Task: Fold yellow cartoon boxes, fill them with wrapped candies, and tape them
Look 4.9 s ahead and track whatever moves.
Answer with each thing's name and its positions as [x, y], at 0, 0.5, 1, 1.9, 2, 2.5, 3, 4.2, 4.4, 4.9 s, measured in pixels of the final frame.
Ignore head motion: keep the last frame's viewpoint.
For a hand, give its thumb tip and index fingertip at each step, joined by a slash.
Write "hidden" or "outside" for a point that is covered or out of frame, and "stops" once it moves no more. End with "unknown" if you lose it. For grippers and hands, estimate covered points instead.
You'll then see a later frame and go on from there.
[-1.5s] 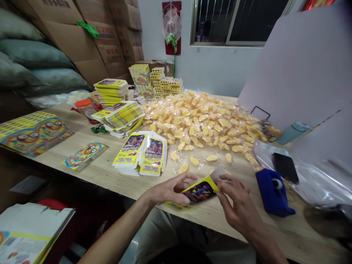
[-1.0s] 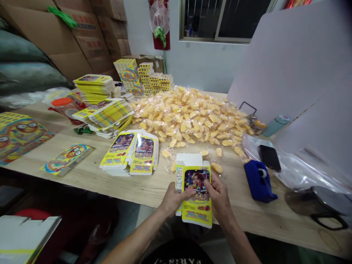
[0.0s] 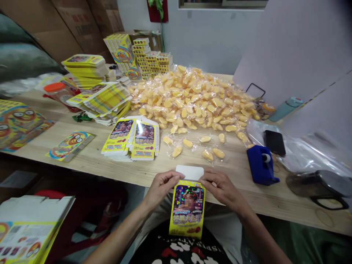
yellow cartoon box: [188, 208] [184, 201] [184, 207] [183, 211] [188, 208] [208, 166] [212, 164] [212, 170] [191, 173] [184, 193]
left hand: [180, 177]/[184, 178] [175, 178]/[181, 173] [181, 183]/[184, 175] [179, 193]/[184, 184] [183, 193]/[189, 185] [199, 172]/[208, 167] [203, 173]/[214, 170] [211, 178]/[212, 173] [186, 162]/[185, 159] [176, 226]/[191, 195]
right hand: [201, 180]/[199, 185] [199, 182]/[198, 189] [200, 184]/[198, 187] [198, 190]/[194, 190] [198, 189]/[194, 190] [277, 168]/[277, 173] [273, 181]/[276, 189] [209, 179]/[226, 157] [222, 171]/[220, 158] [223, 150]/[222, 149]

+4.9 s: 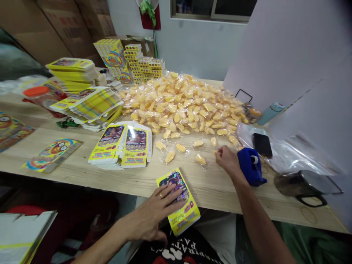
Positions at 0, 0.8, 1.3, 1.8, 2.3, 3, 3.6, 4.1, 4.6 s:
yellow cartoon box: [178, 200] [182, 204] [180, 206] [180, 207] [177, 209] [176, 210] [180, 211] [181, 214] [181, 216]
wrapped yellow candy: [217, 155] [187, 169] [186, 172] [189, 176] hidden hidden hidden hidden hidden
wrapped yellow candy: [201, 159] [201, 159] [201, 159] [202, 167] [183, 170] hidden hidden hidden hidden
wrapped yellow candy: [180, 148] [180, 148] [180, 148] [180, 148] [180, 148] [180, 147] [184, 180] hidden hidden
wrapped yellow candy: [198, 143] [198, 143] [198, 143] [198, 143] [198, 143] [198, 143] [198, 143] [184, 174] hidden
left hand: [170, 237]/[185, 202] [183, 181]/[183, 166] [183, 173]/[181, 166] [186, 177]/[186, 169] [177, 177]/[180, 166] [181, 174]/[182, 175] [182, 175]/[181, 173] [185, 180]/[184, 166] [180, 178]/[176, 184]
right hand: [216, 154]/[215, 153] [192, 164]/[192, 167] [196, 168]/[190, 160] [207, 170]/[202, 167] [190, 175]/[186, 174] [184, 151]/[183, 147] [191, 163]/[186, 160] [190, 173]/[187, 175] [189, 196]/[188, 193]

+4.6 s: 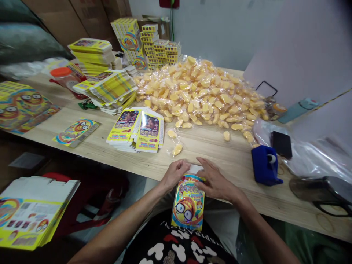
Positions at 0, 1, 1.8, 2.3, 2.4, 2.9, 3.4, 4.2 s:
yellow cartoon box: [189, 201] [200, 156] [201, 155] [203, 157] [202, 157] [202, 157] [207, 158] [228, 160]
left hand: [190, 167]/[186, 172] [189, 152]/[191, 144] [194, 157]/[201, 152] [195, 155]/[202, 151] [194, 156]/[202, 152] [195, 157]/[204, 152] [199, 159]/[209, 157] [221, 163]/[234, 162]
right hand: [198, 184]/[196, 181] [218, 158]/[216, 145] [217, 164]/[212, 160] [221, 161]/[214, 162] [220, 163]/[213, 163] [220, 160]/[214, 163] [230, 166]/[220, 159] unknown

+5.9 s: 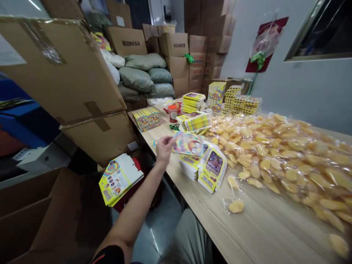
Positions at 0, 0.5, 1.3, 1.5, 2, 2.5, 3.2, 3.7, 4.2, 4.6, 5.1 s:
yellow cartoon box: [188, 144] [163, 137] stops
yellow cartoon box: [213, 168] [213, 168] [241, 204] [244, 226] [271, 249] outside outside outside outside outside [325, 263]
left hand: [177, 138]/[175, 138] [193, 147]/[189, 143] [241, 205]/[249, 197] [255, 232]/[264, 220] [272, 236]/[272, 232] [259, 240]/[259, 224] [258, 248]/[255, 243] [253, 257]/[256, 260] outside outside [299, 253]/[321, 261]

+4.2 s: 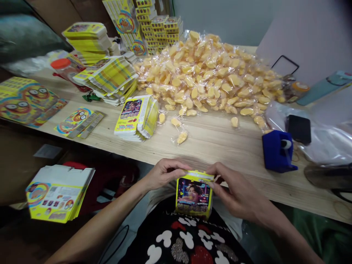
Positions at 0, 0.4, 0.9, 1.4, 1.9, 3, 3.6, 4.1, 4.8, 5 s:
yellow cartoon box: [194, 194] [197, 193] [221, 141] [220, 140] [215, 145] [174, 162] [174, 159] [181, 167] [191, 180] [192, 176]
wrapped yellow candy: [182, 137] [182, 137] [182, 137] [182, 137] [182, 137] [182, 137] [182, 137] [182, 137] [182, 137] [216, 145]
wrapped yellow candy: [176, 122] [176, 122] [176, 122] [176, 122] [176, 122] [176, 122] [200, 115] [206, 119] [218, 128] [218, 128]
wrapped yellow candy: [162, 117] [162, 117] [162, 117] [162, 117] [162, 117] [162, 117] hidden hidden hidden [199, 157]
left hand: [186, 175]/[191, 171] [193, 179]/[199, 172] [209, 145]/[217, 142] [207, 146]/[219, 143] [207, 151]/[214, 140] [162, 143]/[160, 144] [169, 168]/[173, 157] unknown
right hand: [211, 183]/[208, 181] [212, 178]/[206, 181] [293, 156]/[290, 159] unknown

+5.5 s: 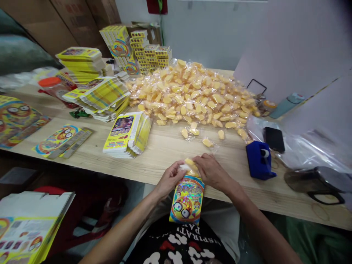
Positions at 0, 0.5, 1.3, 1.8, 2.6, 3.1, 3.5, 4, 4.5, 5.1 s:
yellow cartoon box: [187, 198] [189, 198] [190, 200] [191, 199] [188, 200] [186, 199] [188, 194] [188, 198] [192, 154] [190, 154]
wrapped yellow candy: [190, 164] [196, 174] hidden hidden hidden hidden hidden hidden hidden hidden
wrapped yellow candy: [207, 142] [207, 142] [194, 163] [194, 170] hidden hidden hidden hidden hidden hidden
wrapped yellow candy: [221, 134] [221, 134] [221, 134] [221, 134] [221, 134] [221, 134] [212, 137] [190, 172] hidden hidden
left hand: [188, 171]/[190, 164] [186, 172]/[189, 160] [198, 177]/[196, 163] [194, 179]/[195, 161] [189, 166]/[191, 170] [189, 171]/[190, 167] [190, 165]/[191, 162] [187, 168]/[186, 170] [182, 150]/[179, 145] [179, 152]/[179, 141]
right hand: [200, 165]/[194, 164] [199, 168]/[196, 171] [202, 159]/[196, 161] [201, 171]/[197, 167] [200, 170]/[194, 168] [208, 155]/[207, 153] [211, 142]/[208, 141] [201, 170]/[197, 171] [206, 162]/[208, 150] [206, 155]/[203, 142]

